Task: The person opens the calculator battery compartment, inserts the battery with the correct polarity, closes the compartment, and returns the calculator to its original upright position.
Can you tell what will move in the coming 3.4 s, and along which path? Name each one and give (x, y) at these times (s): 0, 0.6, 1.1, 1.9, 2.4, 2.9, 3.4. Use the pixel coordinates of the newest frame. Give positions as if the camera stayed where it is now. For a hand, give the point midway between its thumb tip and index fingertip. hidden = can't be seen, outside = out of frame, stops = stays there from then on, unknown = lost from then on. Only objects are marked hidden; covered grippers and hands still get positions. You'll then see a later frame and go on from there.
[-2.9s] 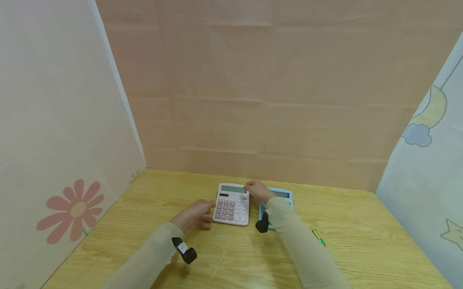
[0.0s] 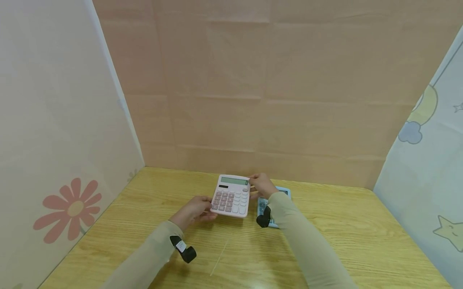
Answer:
pink calculator: (231, 195) (230, 194) (230, 191) (227, 185) (229, 188) stops
left hand: (215, 206) (214, 202) (212, 199) (211, 196) stops

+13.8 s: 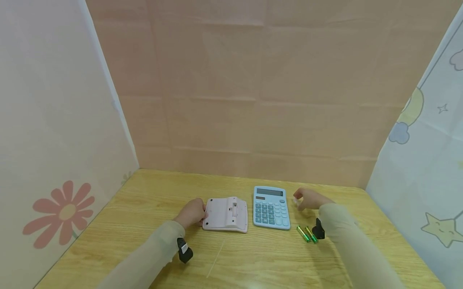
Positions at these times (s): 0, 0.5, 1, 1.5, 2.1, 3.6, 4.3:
green and gold battery: (303, 234) (303, 234) (303, 234) (303, 234) (303, 234) (302, 234) (278, 219)
right hand: (302, 206) (304, 210) (304, 210) (301, 201) (302, 204) (304, 235) (278, 219)

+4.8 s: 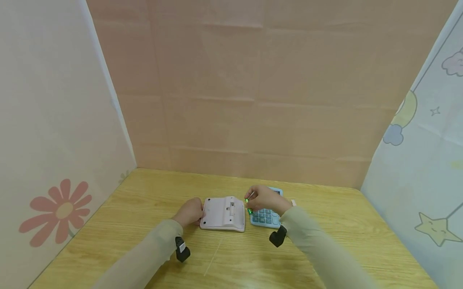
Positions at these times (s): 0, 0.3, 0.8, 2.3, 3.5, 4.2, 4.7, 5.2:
green and gold battery: (249, 207) (238, 202) (233, 207) stops
right hand: (249, 205) (239, 201) (235, 205) (235, 208) (235, 208) (235, 210) stops

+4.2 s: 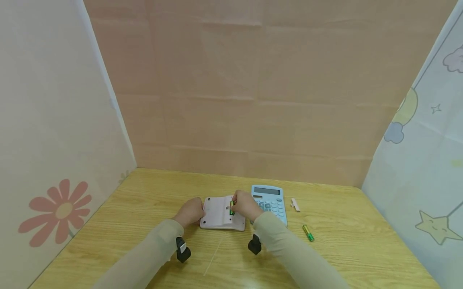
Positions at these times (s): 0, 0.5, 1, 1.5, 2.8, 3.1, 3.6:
right hand: (235, 209) (235, 211) (234, 212) (235, 212) (235, 210) (236, 207) (254, 195)

